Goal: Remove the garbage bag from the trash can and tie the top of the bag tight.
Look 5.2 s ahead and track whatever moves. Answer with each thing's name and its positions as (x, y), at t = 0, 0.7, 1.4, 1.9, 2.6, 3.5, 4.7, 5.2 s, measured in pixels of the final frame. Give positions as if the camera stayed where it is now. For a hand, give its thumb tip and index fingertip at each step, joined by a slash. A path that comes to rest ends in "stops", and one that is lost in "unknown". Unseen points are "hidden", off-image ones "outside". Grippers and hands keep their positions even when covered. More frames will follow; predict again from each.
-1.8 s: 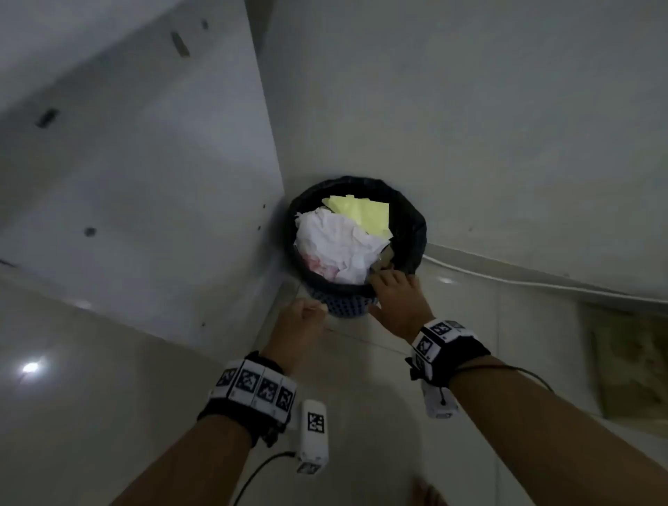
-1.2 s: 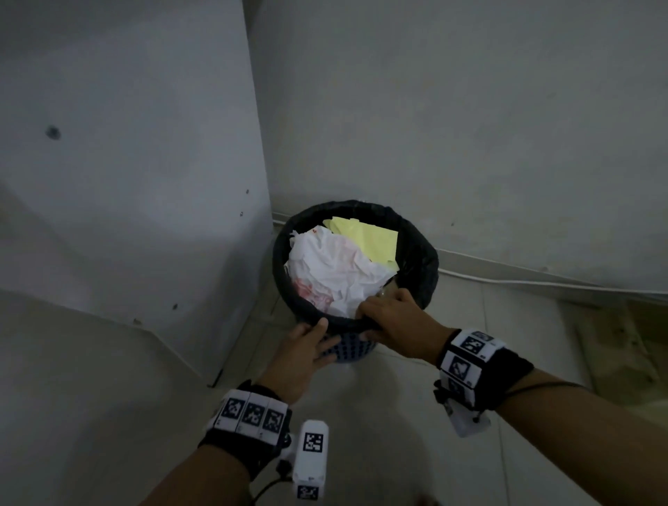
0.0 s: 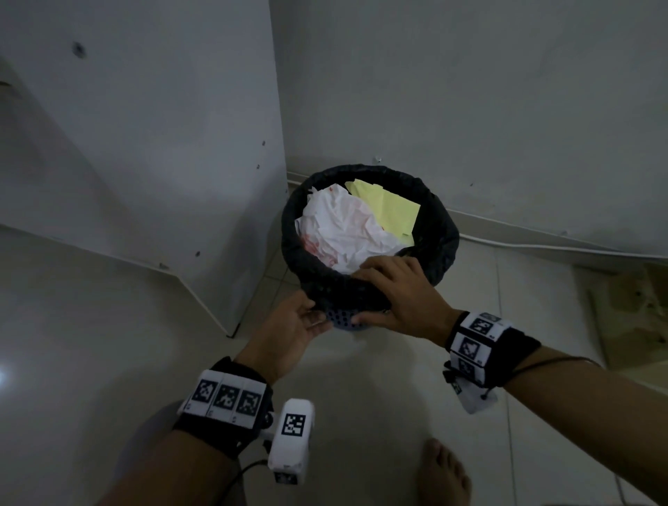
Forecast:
black garbage bag: (369, 236) (370, 231) (378, 238) (377, 238) (376, 256) (384, 246) (386, 255) (379, 248)
left hand: (314, 301)/(319, 302) (302, 264)/(313, 262) (302, 265)/(306, 265) (289, 246)/(288, 243) (294, 183)/(299, 184) (312, 157)/(306, 164) (384, 103)/(376, 119) (428, 112)/(427, 130)
right hand: (358, 306)/(361, 280) (377, 273)/(377, 264) (323, 311)/(334, 274) (315, 278)/(323, 250) (341, 167)/(328, 159) (347, 144)/(351, 147) (432, 190)/(434, 183) (455, 208)/(454, 201)

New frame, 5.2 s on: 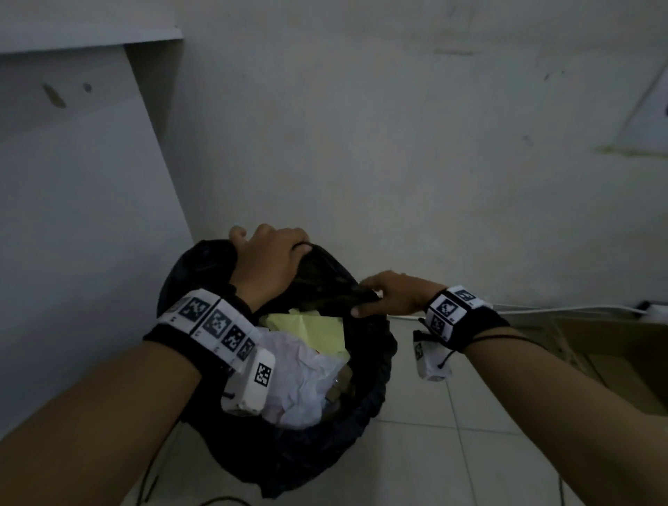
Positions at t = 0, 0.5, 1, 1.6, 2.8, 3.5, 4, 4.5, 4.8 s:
black garbage bag: (290, 365) (286, 372) (276, 374) (277, 356) (275, 357) (281, 365) (302, 392) (307, 393) (293, 374)
left hand: (304, 237)/(310, 250) (275, 237)/(285, 241) (263, 350)/(257, 321) (287, 417)/(289, 407) (354, 419)/(343, 373) (371, 460)/(368, 439) (265, 306)/(241, 278) (257, 264)/(257, 265) (243, 227)/(237, 219)
right hand: (355, 313)/(357, 302) (379, 369)/(379, 364) (367, 376)/(379, 370) (348, 399)/(336, 405) (426, 385)/(426, 383) (439, 379)/(442, 381) (360, 408)/(361, 392) (293, 273)/(289, 248) (247, 219)/(247, 220)

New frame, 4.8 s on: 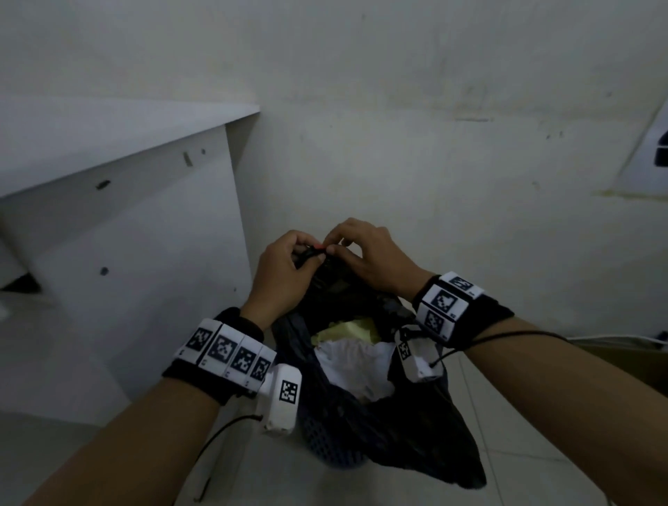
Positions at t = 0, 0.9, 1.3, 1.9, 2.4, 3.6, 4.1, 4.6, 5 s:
black garbage bag: (360, 365) (361, 338) (359, 336) (345, 346) (351, 349) (398, 355) (391, 337) (389, 338) (380, 332)
left hand: (322, 253)/(319, 247) (343, 174)/(341, 179) (351, 173)/(357, 178) (283, 161)/(284, 162) (335, 290)/(309, 285) (414, 318)/(427, 313) (397, 280)/(402, 275) (487, 291)/(477, 281) (485, 308)/(486, 309)
right hand: (328, 247)/(325, 248) (339, 169)/(340, 157) (336, 185)/(329, 187) (346, 290)/(349, 296) (411, 338)/(431, 320) (498, 368)/(497, 338) (504, 343)/(513, 335) (524, 319)/(512, 294) (505, 311)/(504, 309)

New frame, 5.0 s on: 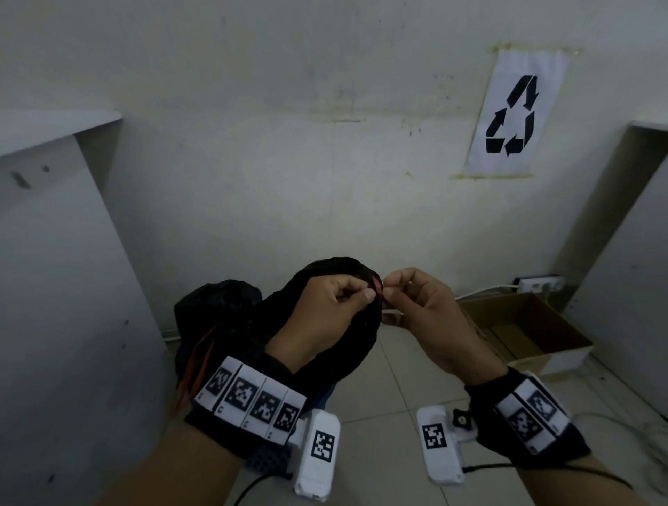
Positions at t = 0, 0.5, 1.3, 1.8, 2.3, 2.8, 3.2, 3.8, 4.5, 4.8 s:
black garbage bag: (282, 334) (276, 333) (268, 353) (269, 359) (267, 356) (269, 355) (267, 362) (267, 347) (262, 356) (265, 360)
left hand: (370, 291)/(372, 292) (364, 284)/(355, 285) (296, 311)/(310, 300) (285, 328)/(279, 330) (253, 327)/(230, 294) (301, 301)/(281, 289) (269, 270)/(271, 286) (229, 245)/(251, 279) (242, 303)/(258, 303) (259, 297)/(263, 307)
right hand: (385, 290)/(383, 290) (383, 267)/(381, 280) (387, 253)/(387, 260) (337, 309)/(345, 319) (341, 291)/(345, 309) (280, 264)/(281, 278) (273, 301)/(275, 296) (187, 376)/(184, 372) (312, 285)/(304, 269) (327, 211)/(332, 183)

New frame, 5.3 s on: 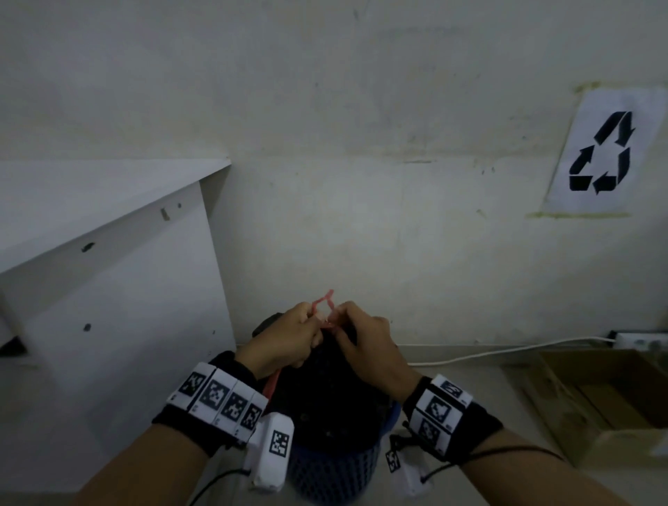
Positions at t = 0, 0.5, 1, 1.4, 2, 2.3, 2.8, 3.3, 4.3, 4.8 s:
black garbage bag: (326, 391) (333, 395) (334, 393) (335, 391) (331, 390) (325, 371) (332, 379) (338, 379) (341, 392) (326, 391)
left hand: (324, 306)/(322, 322) (340, 338)/(331, 338) (320, 319)/(322, 338) (333, 317)/(332, 332) (311, 333)/(308, 335) (370, 378)/(339, 345) (319, 342)/(319, 331) (337, 357)/(333, 343) (341, 363)/(338, 352) (314, 437)/(275, 406)
right hand: (331, 330)/(328, 320) (343, 331)/(341, 339) (341, 333)/(335, 332) (335, 334)/(336, 338) (335, 362)/(347, 328) (338, 318)/(352, 340) (339, 339)/(349, 337) (348, 346)/(352, 336) (329, 412)/(330, 338) (317, 356)/(328, 322)

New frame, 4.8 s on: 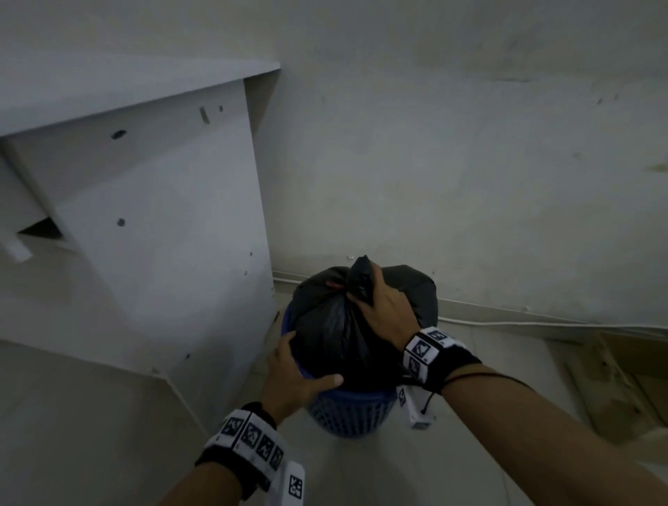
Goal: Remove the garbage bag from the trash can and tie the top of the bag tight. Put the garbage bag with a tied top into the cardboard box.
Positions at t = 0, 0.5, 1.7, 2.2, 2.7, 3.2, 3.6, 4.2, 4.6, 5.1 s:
black garbage bag: (355, 329) (340, 299) (428, 18) hidden hidden hidden hidden hidden hidden hidden
left hand: (337, 369)/(302, 332) (326, 357)/(302, 315) unknown
right hand: (351, 293)/(367, 259) (339, 234)/(351, 214) outside unknown

